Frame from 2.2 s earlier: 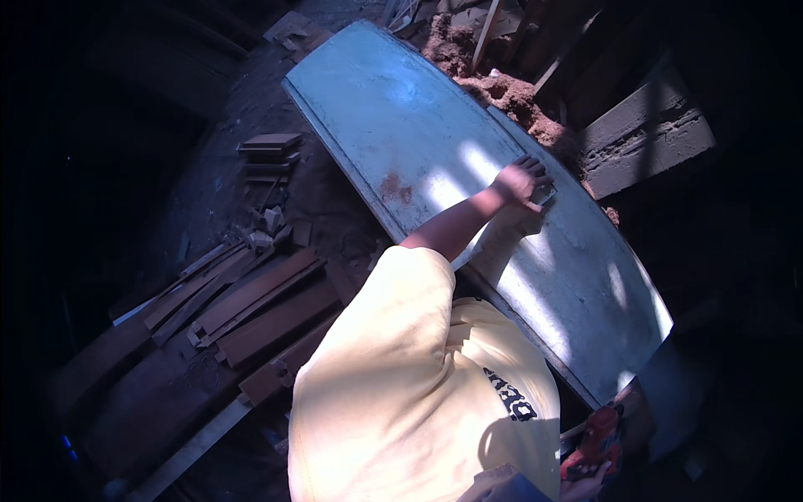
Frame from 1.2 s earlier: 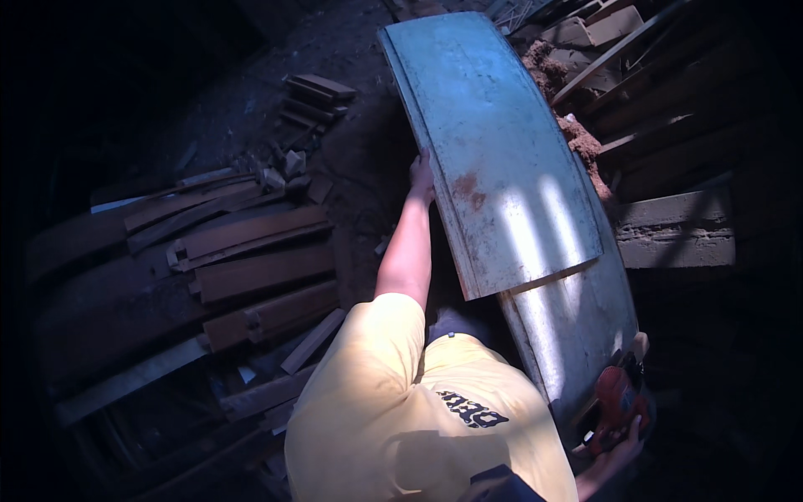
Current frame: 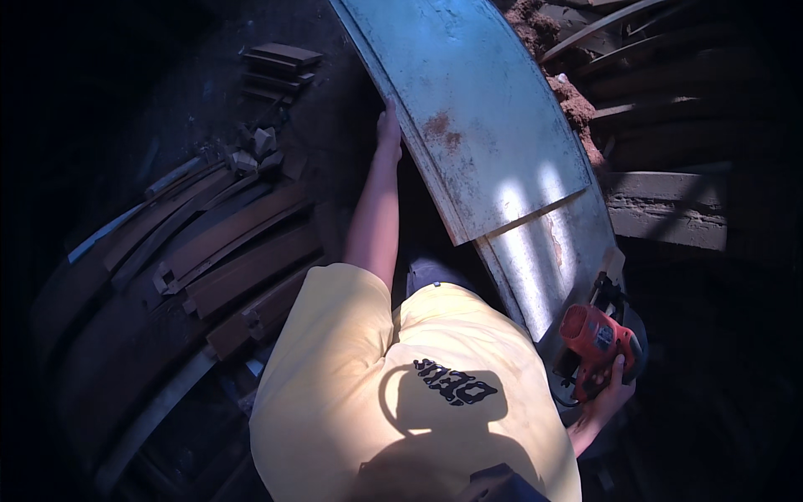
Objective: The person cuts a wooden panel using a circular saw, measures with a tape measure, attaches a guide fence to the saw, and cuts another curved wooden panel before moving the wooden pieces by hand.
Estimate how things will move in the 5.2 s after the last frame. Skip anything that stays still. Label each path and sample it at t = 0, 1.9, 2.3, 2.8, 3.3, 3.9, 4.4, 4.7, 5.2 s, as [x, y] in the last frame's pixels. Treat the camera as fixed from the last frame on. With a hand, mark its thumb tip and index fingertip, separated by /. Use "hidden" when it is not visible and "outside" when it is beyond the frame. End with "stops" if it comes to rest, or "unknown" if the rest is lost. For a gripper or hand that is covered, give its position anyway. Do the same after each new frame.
red circular saw: [602, 341] [446, 285] [443, 284] [434, 272] [419, 237] [397, 184] [376, 146] [362, 123] [348, 92]
left hand: [387, 102]/[392, 107] [418, 243]/[406, 210] [415, 243]/[403, 208] [408, 229]/[396, 194] [395, 198]/[384, 165] [375, 152]/[366, 124] [358, 120]/[351, 98] [345, 104]/[339, 85] [333, 81]/[328, 62]
right hand: [623, 354]/[619, 353] [439, 313]/[449, 303] [435, 313]/[446, 302] [429, 300]/[438, 289] [411, 263]/[421, 253] [383, 203]/[393, 195] [362, 160]/[374, 150] [343, 138]/[357, 126] [326, 95]/[338, 89]

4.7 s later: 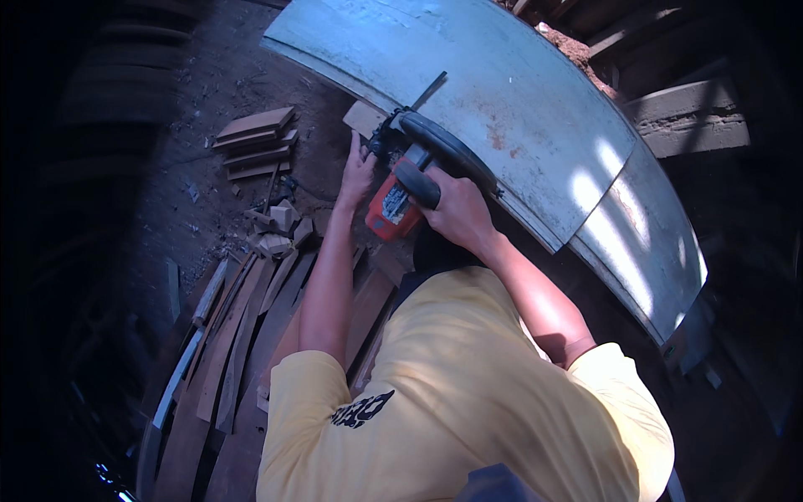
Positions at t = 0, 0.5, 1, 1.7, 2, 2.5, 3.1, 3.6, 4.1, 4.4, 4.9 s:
red circular saw: [414, 169] [383, 144] [335, 113] [278, 82] [222, 59] [120, 33] [476, 77] [464, 416] [428, 444] [421, 445] [468, 430]
left hand: [377, 152]/[355, 132] [348, 132]/[328, 113] [308, 111]/[294, 96] [265, 82]/[255, 73] [219, 67]/[212, 59] [156, 110]/[156, 102] [301, 85]/[313, 80] [332, 47]/[338, 53] [427, 12]/outside [595, 120]/[606, 109] [592, 202]/[610, 191]
right hand: [417, 203]/[424, 183] [372, 164]/[380, 150] [317, 131]/[325, 116] [260, 93]/[265, 79] [216, 77]/[218, 64] [136, 48]/[141, 33] [333, 53]/[382, 45] [444, 453]/[444, 453] [426, 468]/[419, 467] [421, 467]/[414, 466] [474, 446]/[469, 446]

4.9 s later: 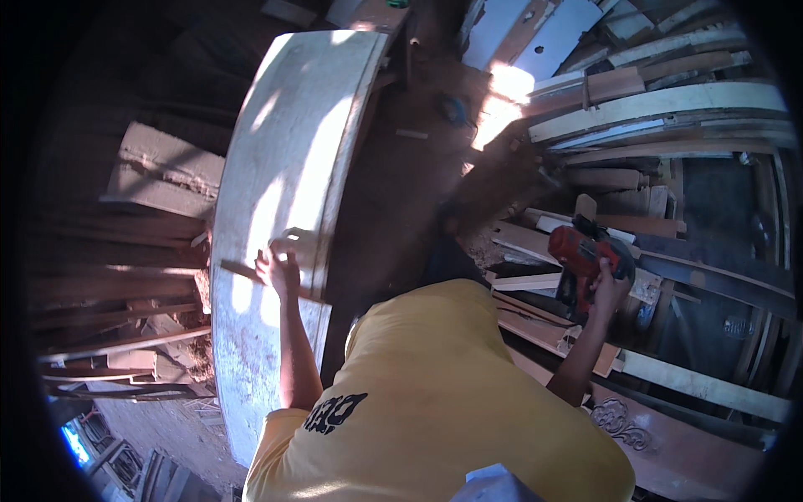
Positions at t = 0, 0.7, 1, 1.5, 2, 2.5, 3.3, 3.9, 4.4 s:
red circular saw: [590, 257] [522, 154] [514, 153] [481, 172] [456, 156] hidden hidden hidden hidden
long white painted wooden panel: [261, 358] [261, 358] [261, 358] [261, 358] [261, 358] [284, 355] [284, 354] [287, 360] [277, 379]
left hand: [291, 251]/[272, 240] [274, 260]/[252, 267] [259, 276]/[250, 283] [273, 279]/[266, 284] [322, 223]/[290, 235] [316, 431]/[324, 445] [309, 437]/[309, 423] [314, 444]/[314, 432] [283, 481]/[293, 469]
right hand: [603, 259]/[605, 261] [516, 155]/[519, 145] [501, 163]/[503, 159] [468, 198]/[467, 194] [424, 220]/[418, 219] [295, 282]/[296, 252] [287, 277]/[298, 239] [308, 271]/[325, 245] [274, 257]/[289, 255]

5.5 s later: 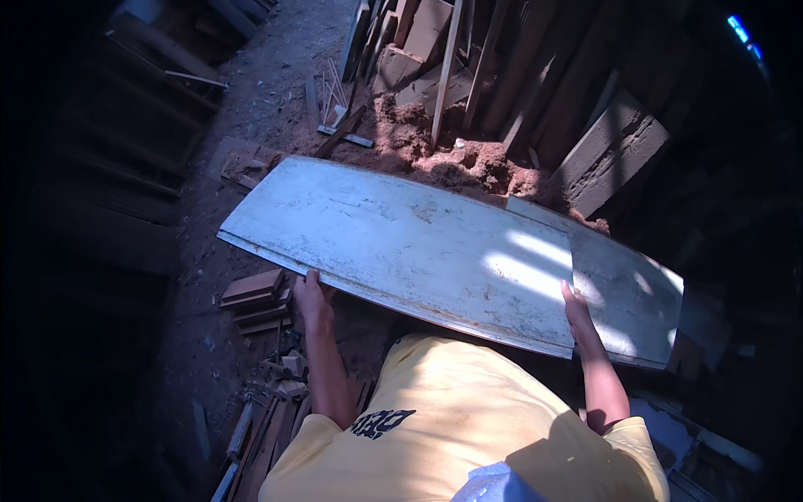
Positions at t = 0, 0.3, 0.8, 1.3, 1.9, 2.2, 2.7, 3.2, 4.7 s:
long white painted wooden panel: [408, 245] [470, 188] [537, 34] [479, 66] [487, 109] stops
shorter white panel with peeling paint: [624, 295] [624, 295] [624, 295] [624, 295] [575, 289] [596, 295] [576, 289] [457, 263] [373, 233]
left hand: [313, 267]/[315, 267] [369, 213]/[378, 214] [491, 142]/[492, 146] [334, 223]/[328, 219] [418, 241]/[414, 233] [495, 283]/[494, 254] [505, 286]/[501, 257] [355, 228]/[341, 208] [288, 246]/[292, 250]
right hand: [565, 282]/[560, 288] [640, 266]/[631, 268] outside outside [608, 299]/[622, 302] [659, 327]/[667, 334] [662, 327]/[658, 336] [567, 312]/[586, 319] [519, 312]/[530, 330]

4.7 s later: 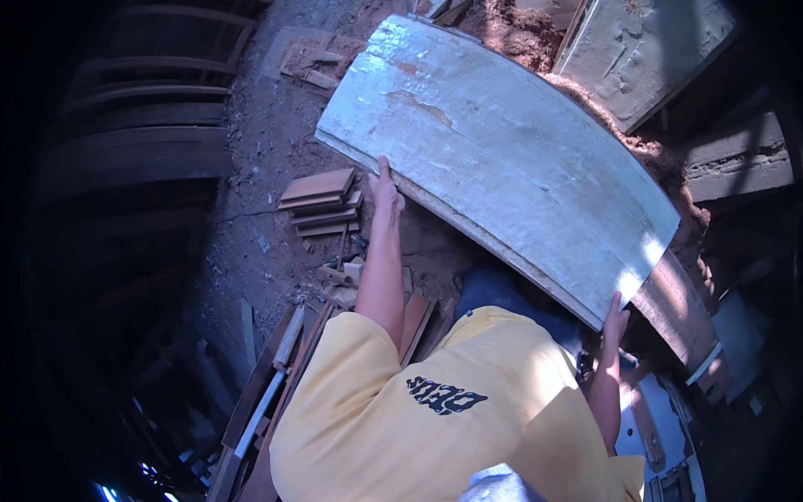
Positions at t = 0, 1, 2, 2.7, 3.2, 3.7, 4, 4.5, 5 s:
red circular saw: hidden [614, 386] [577, 369] [580, 385] [614, 370] [600, 361] [596, 361] [587, 356] [568, 344]
shorter white panel with peeling paint: [496, 163] [561, 208] stops
left hand: [377, 156]/[380, 158] [461, 146]/[436, 123] [603, 213]/[600, 175] [594, 265]/[600, 235] [530, 320]/[518, 304] [568, 332]/[551, 308] [563, 328]/[546, 305] [552, 322]/[537, 299] [530, 307]/[510, 283]
right hand: [616, 291]/[615, 308] [574, 333]/[575, 330] [563, 359]/[569, 360] [578, 403]/[586, 392] [611, 403]/[616, 388] [603, 387]/[608, 374] [597, 384]/[603, 372] [589, 377]/[594, 366] [568, 366]/[575, 357]

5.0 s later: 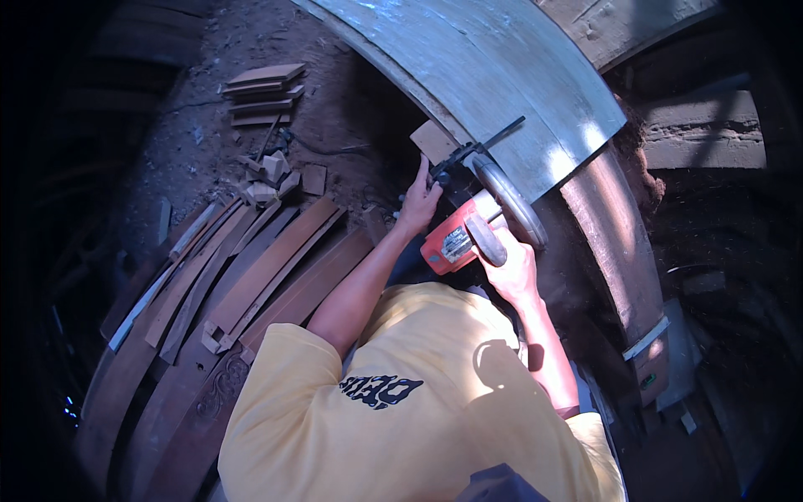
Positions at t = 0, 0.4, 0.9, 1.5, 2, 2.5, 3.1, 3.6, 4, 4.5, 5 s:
red circular saw: [481, 220] [439, 172] [378, 102] [321, 56] [286, 26] outside hidden hidden hidden hidden hidden
left hand: [439, 185]/[421, 154] [407, 153]/[388, 125] [361, 102]/[346, 81] [315, 67]/[307, 53] [285, 44]/[279, 32] [239, 14]/[241, 4] unknown
right hand: [477, 248]/[488, 237] [436, 204]/[447, 194] [376, 135]/[388, 124] [317, 84]/[323, 69] [278, 50]/[283, 39] [230, 14]/[235, 2] unknown

